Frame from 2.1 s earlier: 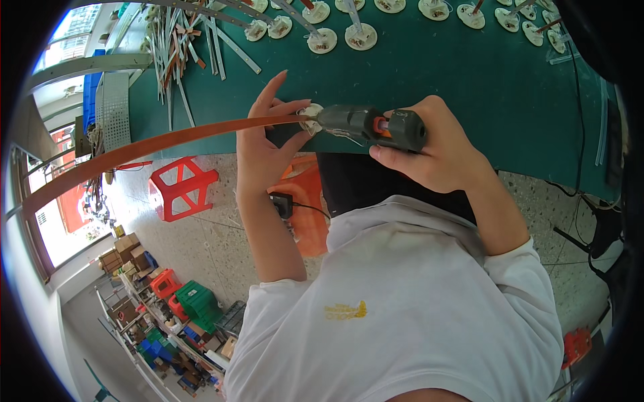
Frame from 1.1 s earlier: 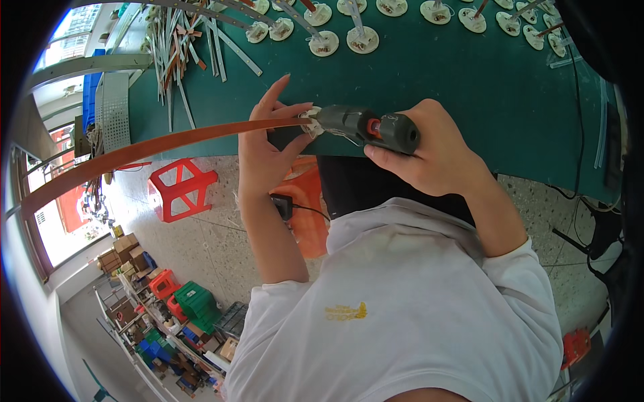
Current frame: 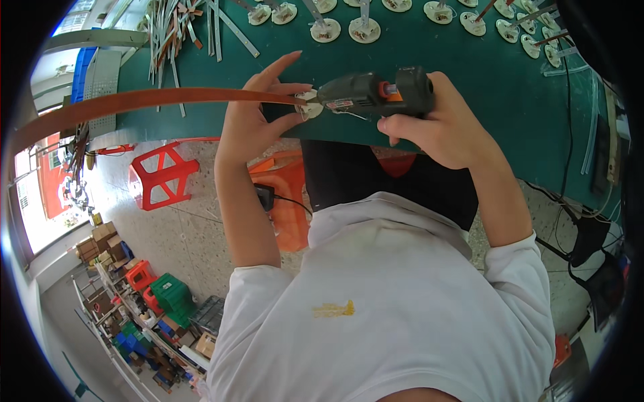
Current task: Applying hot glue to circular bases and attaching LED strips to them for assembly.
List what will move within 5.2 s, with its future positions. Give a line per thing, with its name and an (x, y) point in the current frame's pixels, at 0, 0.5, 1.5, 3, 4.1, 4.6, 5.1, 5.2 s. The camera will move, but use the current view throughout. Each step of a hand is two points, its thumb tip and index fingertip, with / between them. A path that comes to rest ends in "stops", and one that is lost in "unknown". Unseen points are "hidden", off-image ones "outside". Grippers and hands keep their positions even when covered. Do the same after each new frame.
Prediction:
dark hot glue gun: (380, 94) (378, 97) (377, 94) (390, 92) (392, 82) (388, 82) (402, 86) (401, 91)
LED strip on round base: (171, 95) (170, 88) (166, 87) (193, 66) (245, 66) (247, 66) (230, 63) (218, 63)
left hand: (301, 119)/(299, 58) (306, 117)/(300, 58) (303, 118)/(299, 58) (301, 116)/(300, 62) (301, 113)/(302, 62) (302, 114)/(302, 61) (303, 115)/(304, 70) (304, 117)/(301, 69)
right hand: (382, 124)/(385, 120) (384, 125)/(384, 119) (379, 121)/(383, 117) (390, 129)/(370, 103) (394, 111)/(391, 105) (382, 114)/(375, 102) (396, 108)/(391, 108) (396, 121)/(394, 118)

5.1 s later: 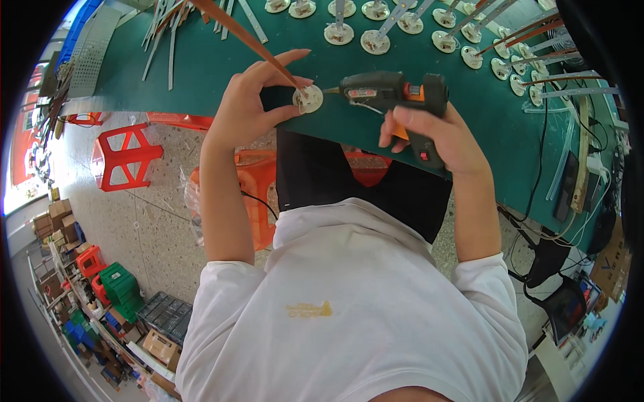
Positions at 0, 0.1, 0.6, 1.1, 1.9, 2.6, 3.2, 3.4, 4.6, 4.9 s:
dark hot glue gun: (401, 98) (399, 102) (402, 102) (404, 103) (396, 111) (390, 114) (375, 139) (374, 135) (369, 130) (369, 129)
LED strip on round base: (247, 38) (234, 35) (181, 48) (207, 14) (289, 41) stops
left hand: (295, 110)/(307, 66) (295, 112)/(304, 64) (300, 117)/(299, 58) (295, 108)/(299, 57) (406, 132)/(420, 107) (396, 143)/(420, 112) (377, 168)/(359, 163) (373, 158)/(360, 161) (367, 154)/(354, 161) (367, 150)/(354, 160)
right hand: (392, 117)/(385, 117) (390, 128)/(386, 126) (391, 130)/(381, 119) (391, 131)/(383, 120) (389, 149)/(385, 133) (388, 149)/(392, 134) (377, 170)/(389, 160) (372, 166)/(389, 157) (364, 151)/(391, 156) (367, 149)/(386, 152)

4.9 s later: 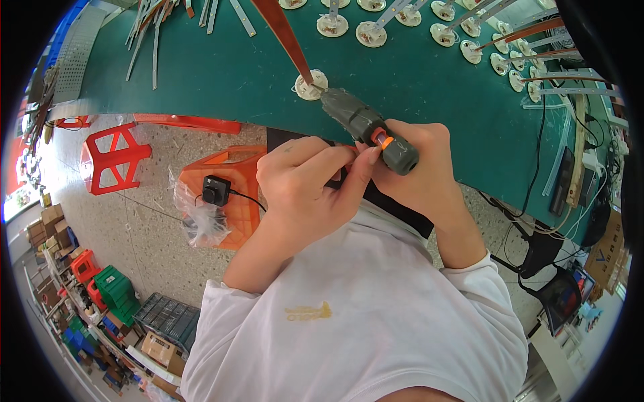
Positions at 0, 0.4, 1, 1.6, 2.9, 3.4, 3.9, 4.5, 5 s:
dark hot glue gun: (367, 127) (370, 123) (372, 124) (388, 135) (473, 128) stops
LED strip on round base: (283, 33) (283, 33) (283, 33) (283, 33) outside hidden outside outside hidden
left hand: (365, 150)/(352, 160) (369, 146)/(353, 159) (369, 148)/(356, 160) (388, 160)/(372, 164) (287, 55)/(280, 51) outside (439, 57)/(441, 49) (437, 34)/(435, 20) (363, 96)/(360, 93)
right hand: (364, 147)/(384, 150) (364, 143)/(387, 148) (366, 144)/(390, 151) (377, 156)/(392, 154) (477, 177)/(505, 136) (526, 148)/(523, 145) (514, 143)/(514, 144) (506, 146)/(509, 147) (504, 147)/(506, 148)

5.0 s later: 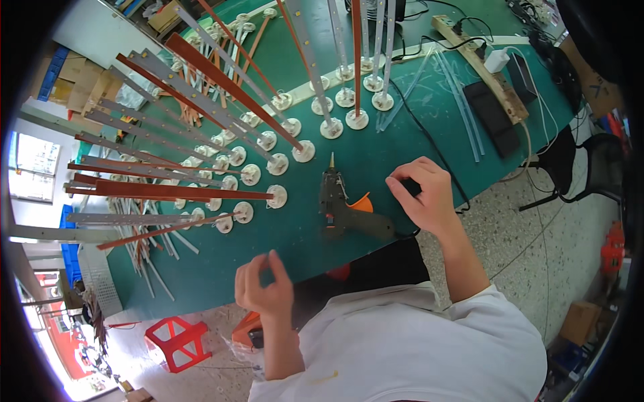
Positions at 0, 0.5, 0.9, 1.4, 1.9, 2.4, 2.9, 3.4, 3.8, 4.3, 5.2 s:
bunch of LED strips with bases: hidden (341, 42) (341, 42) (341, 42) (341, 42) (341, 42) (341, 42) (349, 15) (310, 17) outside (242, 54)
left hand: (268, 253)/(263, 256) (265, 253)/(263, 269) (266, 254)/(265, 268) (267, 253)/(266, 268) (267, 252)/(266, 266) (267, 250)/(265, 265) (278, 252)/(273, 266) (275, 254)/(270, 267) (276, 259)/(271, 272) stops
right hand: (394, 180)/(397, 179) (412, 115)/(415, 108) (389, 87)/(398, 64) (386, 101)/(393, 92) (391, 95)/(393, 89) (382, 83)/(403, 59) (364, 34)/(385, 6) (347, 37)/outside (298, 43)/(277, 25) outside (281, 37)/(259, 38)

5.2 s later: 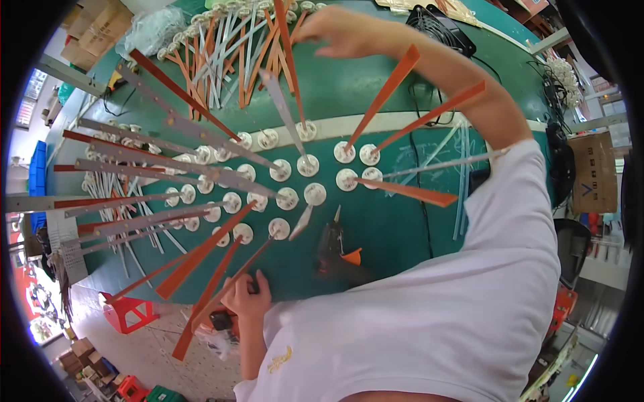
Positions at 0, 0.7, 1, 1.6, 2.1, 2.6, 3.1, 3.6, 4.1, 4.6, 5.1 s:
bunch of LED strips with bases: (408, 146) (408, 146) (408, 146) (416, 130) (467, 192) (458, 248) (457, 260) (456, 270) (456, 273) (448, 273) (479, 109)
left hand: (255, 270)/(252, 285) (256, 269)/(253, 282) (256, 268)/(253, 280) (256, 269)/(253, 280) (362, 250)/(363, 247) (376, 256)/(377, 266) (377, 252)/(377, 258) (380, 252)/(376, 263) (379, 249)/(375, 262) (376, 244)/(373, 256) (306, 289)/(301, 283)
right hand: (327, 48)/(302, 39) (401, 183)/(377, 87) (381, 208)/(346, 110) (389, 129)/(382, 126) (505, 163)/(477, 155) (536, 250)/(507, 225) (531, 280)/(503, 254) (518, 283)/(491, 251) (502, 287)/(478, 250) (491, 280)/(470, 247) (481, 72)/(459, 71)

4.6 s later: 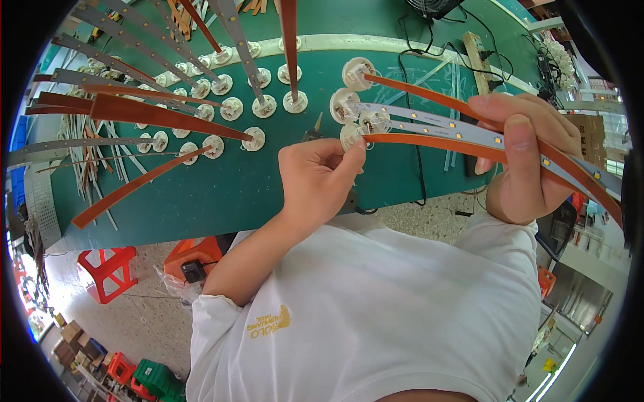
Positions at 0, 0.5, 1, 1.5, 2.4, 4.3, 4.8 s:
bunch of LED strips with bases: (458, 129) outside outside outside hidden hidden hidden
bunch of LED strips with bases: hidden hidden (277, 11) (277, 11) (243, 19) hidden hidden
LED strip on round base: hidden (163, 36) (163, 36) (163, 36) (163, 36) (281, 138) (280, 141)
left hand: (361, 143)/(357, 162) (280, 210)/(274, 201) (263, 201)/(253, 197) (261, 198)/(254, 195) (262, 199)/(253, 196) (262, 195)/(253, 191) (261, 194)/(252, 190)
right hand: (515, 118)/(478, 96) outside outside (340, 4)/outside (222, 38)/(220, 31) (370, 190)/(357, 194) (362, 203)/(365, 202)

